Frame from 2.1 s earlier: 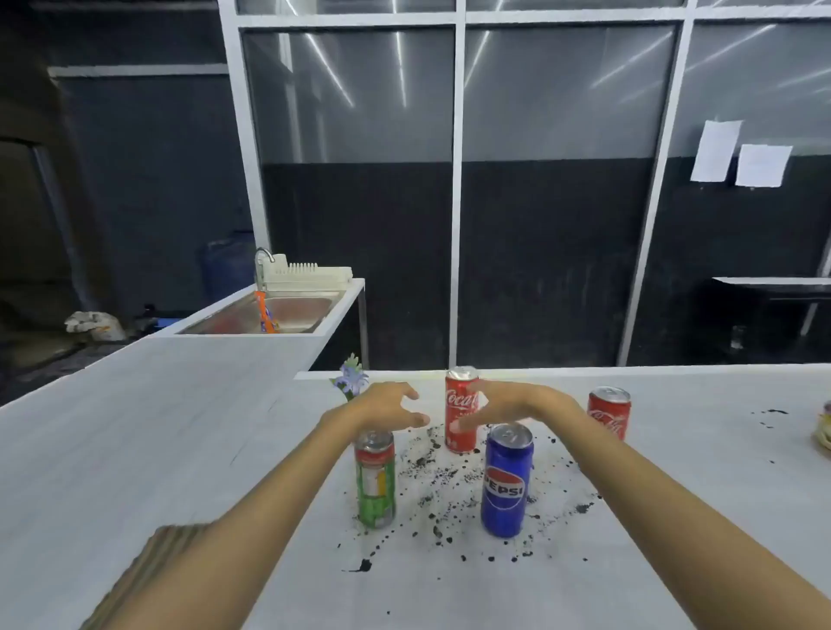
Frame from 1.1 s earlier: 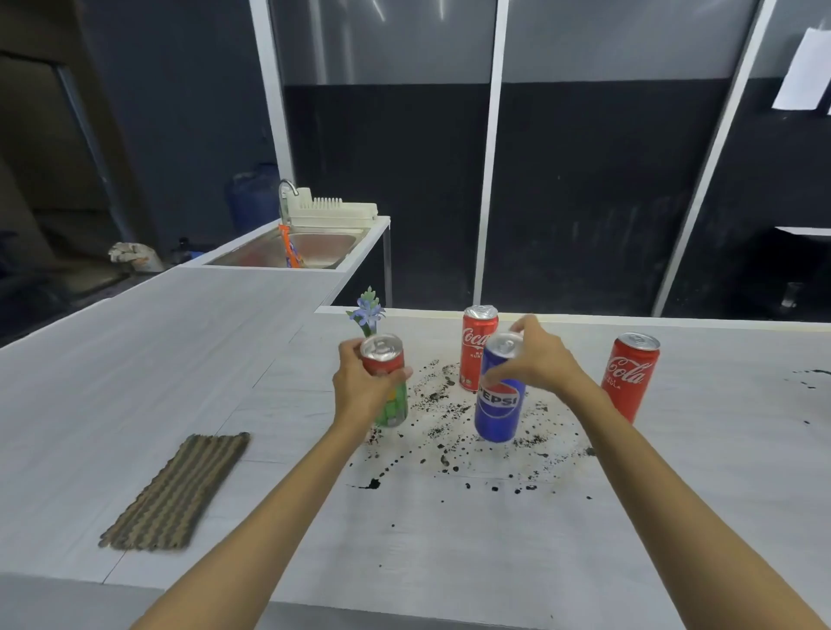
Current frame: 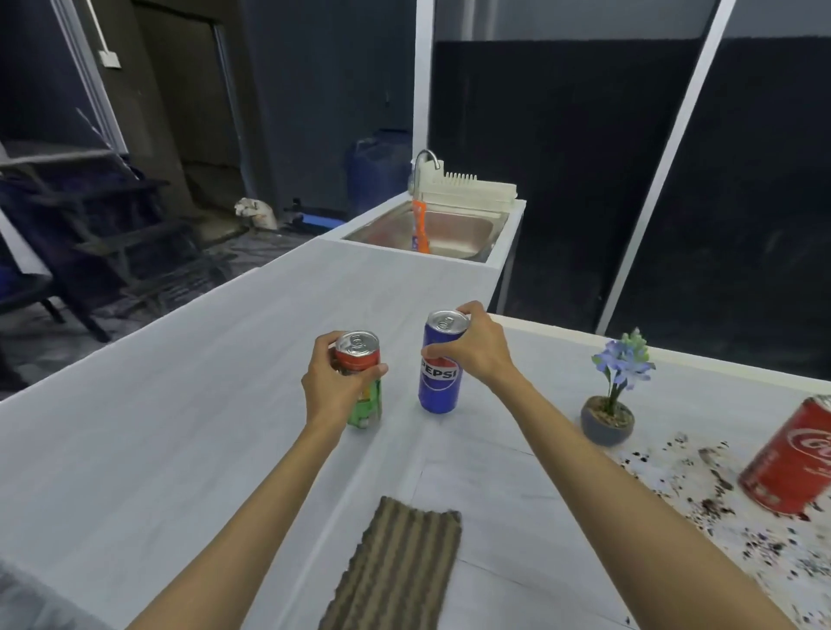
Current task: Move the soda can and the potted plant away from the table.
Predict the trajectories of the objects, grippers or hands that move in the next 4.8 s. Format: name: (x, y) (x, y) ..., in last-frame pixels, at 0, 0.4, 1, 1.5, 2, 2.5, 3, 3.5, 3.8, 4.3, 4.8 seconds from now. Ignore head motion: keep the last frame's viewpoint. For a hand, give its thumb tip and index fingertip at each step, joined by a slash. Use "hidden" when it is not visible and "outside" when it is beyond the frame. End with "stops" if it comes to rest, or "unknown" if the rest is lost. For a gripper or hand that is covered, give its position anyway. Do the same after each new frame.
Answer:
red Coca-Cola can with dented top: (795, 456) (795, 456) (795, 456) (795, 456) (797, 441) (613, 436) (326, 432) (297, 413) (287, 410) stops
red Coca-Cola can: outside outside outside outside outside (749, 438) (439, 411) (401, 408) stops
small potted plant with blue flowers: (614, 396) (614, 396) (614, 396) (614, 396) (614, 396) (614, 396) (614, 396) (614, 396) (614, 396) (614, 396) (598, 391)
left hand: (388, 365)/(348, 333) (381, 349)/(333, 305) (825, 446)/(794, 390) outside/(827, 378) outside (693, 430)/(640, 354) (357, 418)/(314, 369) (321, 403)/(259, 348) (417, 445)/(408, 400) (514, 529)/(475, 471) (498, 516)/(482, 468)
right hand: (423, 349)/(454, 315) (417, 351)/(451, 315) (785, 514)/(773, 476) outside outside (740, 438)/(761, 391) (416, 412)/(447, 368) (372, 418)/(415, 361) (456, 455)/(477, 412) (591, 441)/(643, 411) (573, 424)/(601, 400)

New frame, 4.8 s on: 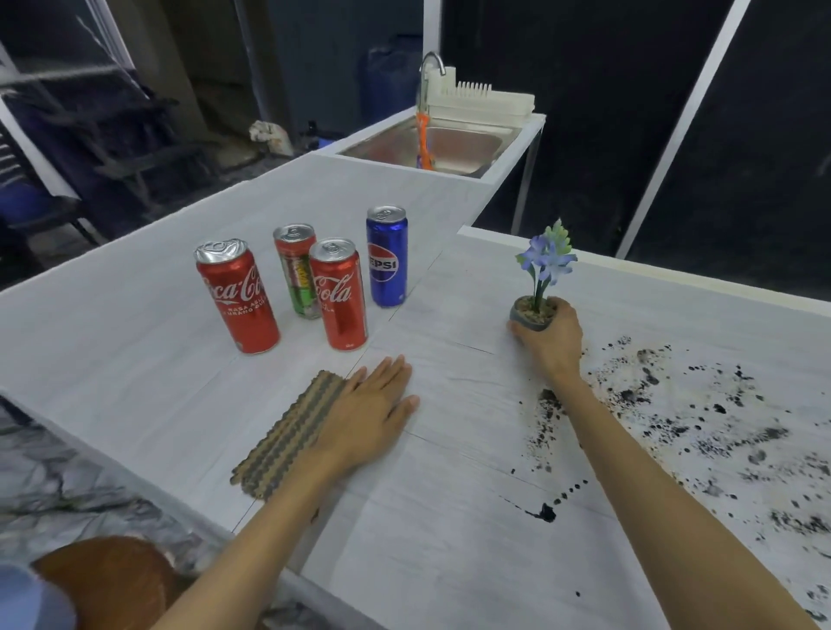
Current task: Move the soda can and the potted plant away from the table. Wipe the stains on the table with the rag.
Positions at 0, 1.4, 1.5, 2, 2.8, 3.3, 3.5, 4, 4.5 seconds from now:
small potted plant with blue flowers: (539, 288) (261, 341) stops
brown striped rag: (293, 436) (295, 441) (307, 439) (476, 446) (543, 448) (558, 448) (488, 424) (555, 399) (508, 400)
left hand: (414, 388)/(411, 351) (259, 433)/(279, 398) (278, 431)/(295, 391) (397, 450)/(399, 397) (416, 442)/(423, 399) (434, 426)/(441, 384) (429, 389)/(443, 355) (435, 382)/(443, 358) (462, 366)/(468, 341)
right hand: (510, 319)/(545, 299) (266, 428)/(318, 379) (288, 436)/(325, 379) (504, 441)/(482, 394) (560, 433)/(554, 396) (568, 443)/(564, 398) (501, 423)/(489, 376) (569, 395)/(558, 366) (508, 388)/(507, 359)

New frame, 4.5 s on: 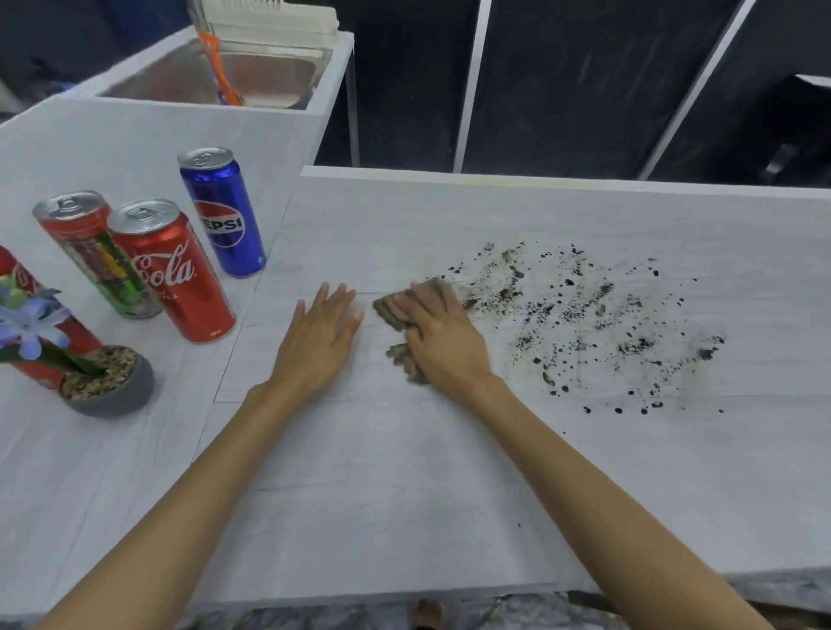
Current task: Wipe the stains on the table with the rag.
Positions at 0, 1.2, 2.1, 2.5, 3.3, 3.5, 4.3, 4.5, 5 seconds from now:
brown striped rag: (413, 330) (426, 294) (425, 302) (395, 307) (419, 331) (476, 292) (451, 382) (502, 406) (537, 436)
left hand: (358, 312)/(355, 285) (359, 285)/(358, 260) (355, 287)/(357, 260) (355, 285)/(358, 258) (354, 288)/(355, 260) (356, 286)/(358, 258) (382, 317)/(381, 282) (414, 349)/(405, 307) (424, 357)/(419, 315)
right hand: (409, 319)/(399, 292) (429, 271)/(416, 252) (430, 288)/(415, 264) (400, 294)/(383, 270) (425, 318)/(411, 286) (482, 282)/(469, 257) (459, 370)/(426, 328) (504, 396)/(480, 360) (537, 413)/(515, 368)

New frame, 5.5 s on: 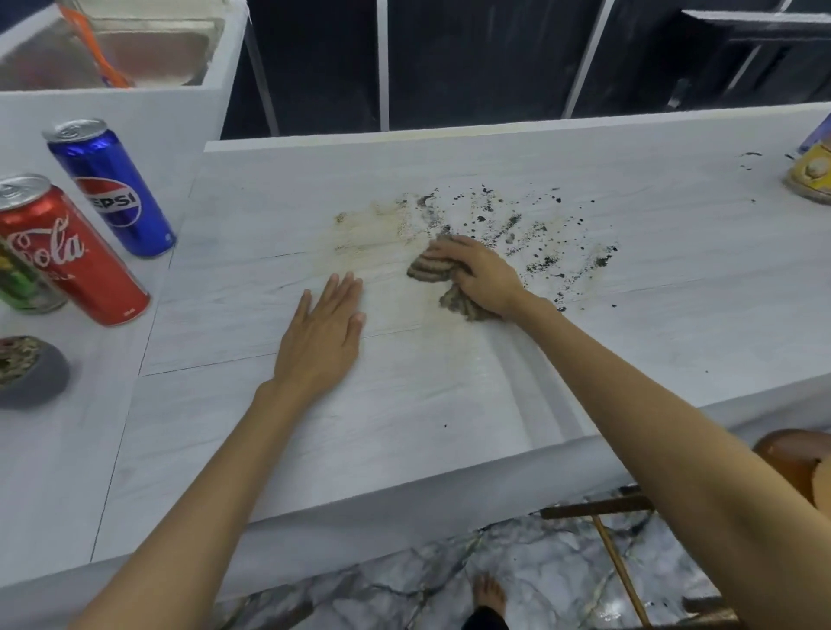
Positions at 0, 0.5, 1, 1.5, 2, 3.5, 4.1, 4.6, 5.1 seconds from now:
brown striped rag: (449, 275) (498, 326) (568, 252) (574, 276) (643, 271) (609, 203) (529, 236) (510, 207) (530, 183)
left hand: (356, 309)/(355, 273) (415, 295)/(404, 263) (436, 279)/(421, 251) (442, 280)/(425, 252) (447, 279)/(427, 251) (444, 276)/(422, 252) (451, 274)/(423, 250) (450, 272)/(423, 247) (382, 258)/(368, 236)
right hand: (456, 270)/(432, 244) (483, 325)/(462, 293) (560, 229)/(548, 210) (565, 268)/(561, 233) (650, 260)/(642, 234) (610, 176)/(593, 174) (522, 215)/(496, 210) (510, 199)/(493, 186) (523, 162)/(508, 154)

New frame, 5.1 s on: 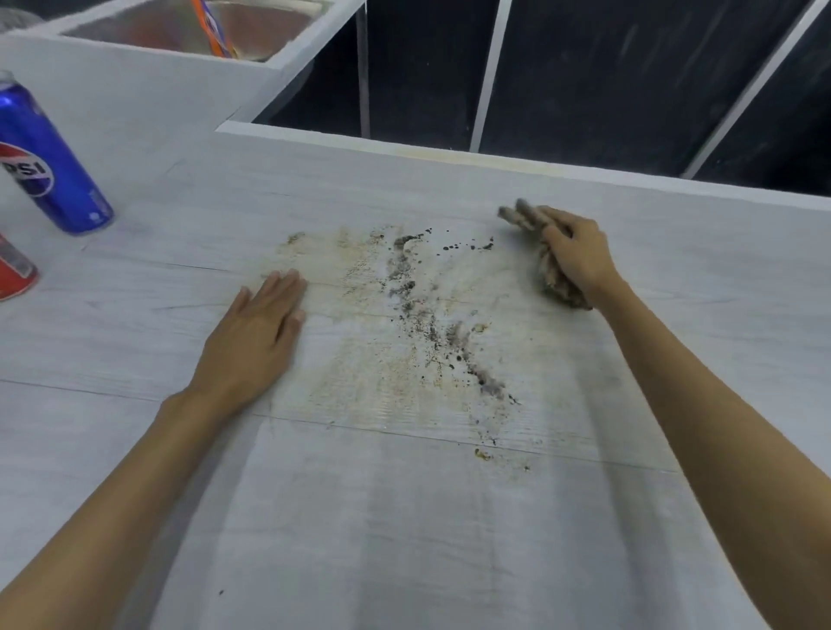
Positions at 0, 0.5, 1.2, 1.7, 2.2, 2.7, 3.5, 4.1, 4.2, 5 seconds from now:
brown striped rag: (551, 252) (415, 264) (400, 243) (434, 241) (404, 316) (386, 244) (450, 252) (473, 255) (452, 249) (377, 273)
right hand: (545, 224)/(533, 208) (416, 267)/(386, 239) (402, 242)/(379, 216) (432, 220)/(408, 203) (403, 316)/(360, 298) (388, 238)/(364, 221) (446, 244)/(423, 224) (469, 224)/(445, 216) (442, 223)/(425, 214) (369, 250)/(348, 233)

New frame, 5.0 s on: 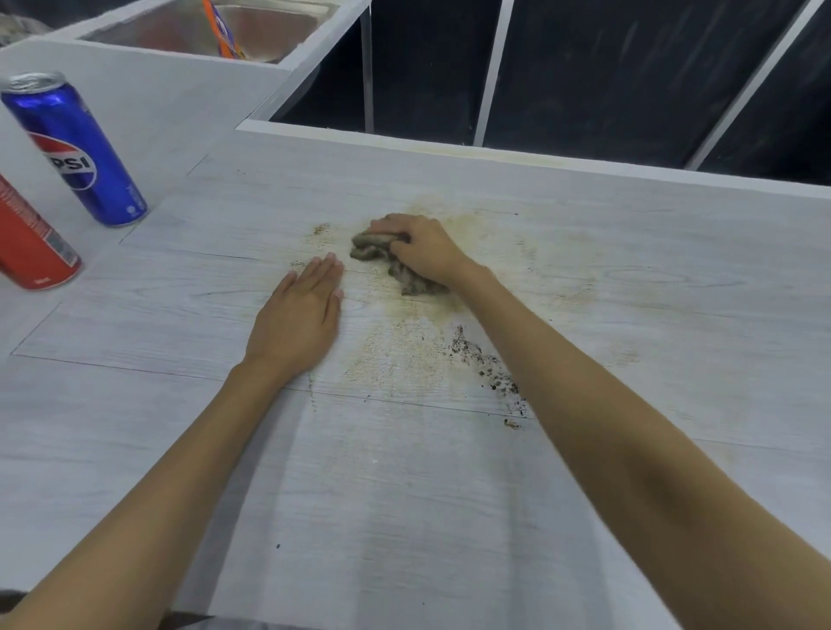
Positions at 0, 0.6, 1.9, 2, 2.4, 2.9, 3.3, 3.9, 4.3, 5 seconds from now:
brown striped rag: (400, 261) (464, 269) (539, 376) (528, 371) (449, 347) (529, 328) (544, 392) (528, 418) (445, 353) (434, 378)
left hand: (335, 287)/(337, 256) (334, 287)/(337, 256) (381, 336)/(387, 303) (382, 335)/(385, 301) (379, 333)/(385, 301) (377, 335)/(385, 302) (380, 336)/(384, 301) (380, 337)/(386, 302) (376, 333)/(382, 300) (373, 333)/(381, 302)
right hand: (394, 239)/(372, 224) (447, 238)/(419, 228) (525, 365)/(532, 320) (512, 353)/(520, 315) (407, 349)/(421, 302) (519, 321)/(511, 292) (546, 396)/(521, 353) (537, 421)/(507, 370) (452, 360)/(427, 316) (440, 383)/(404, 341)

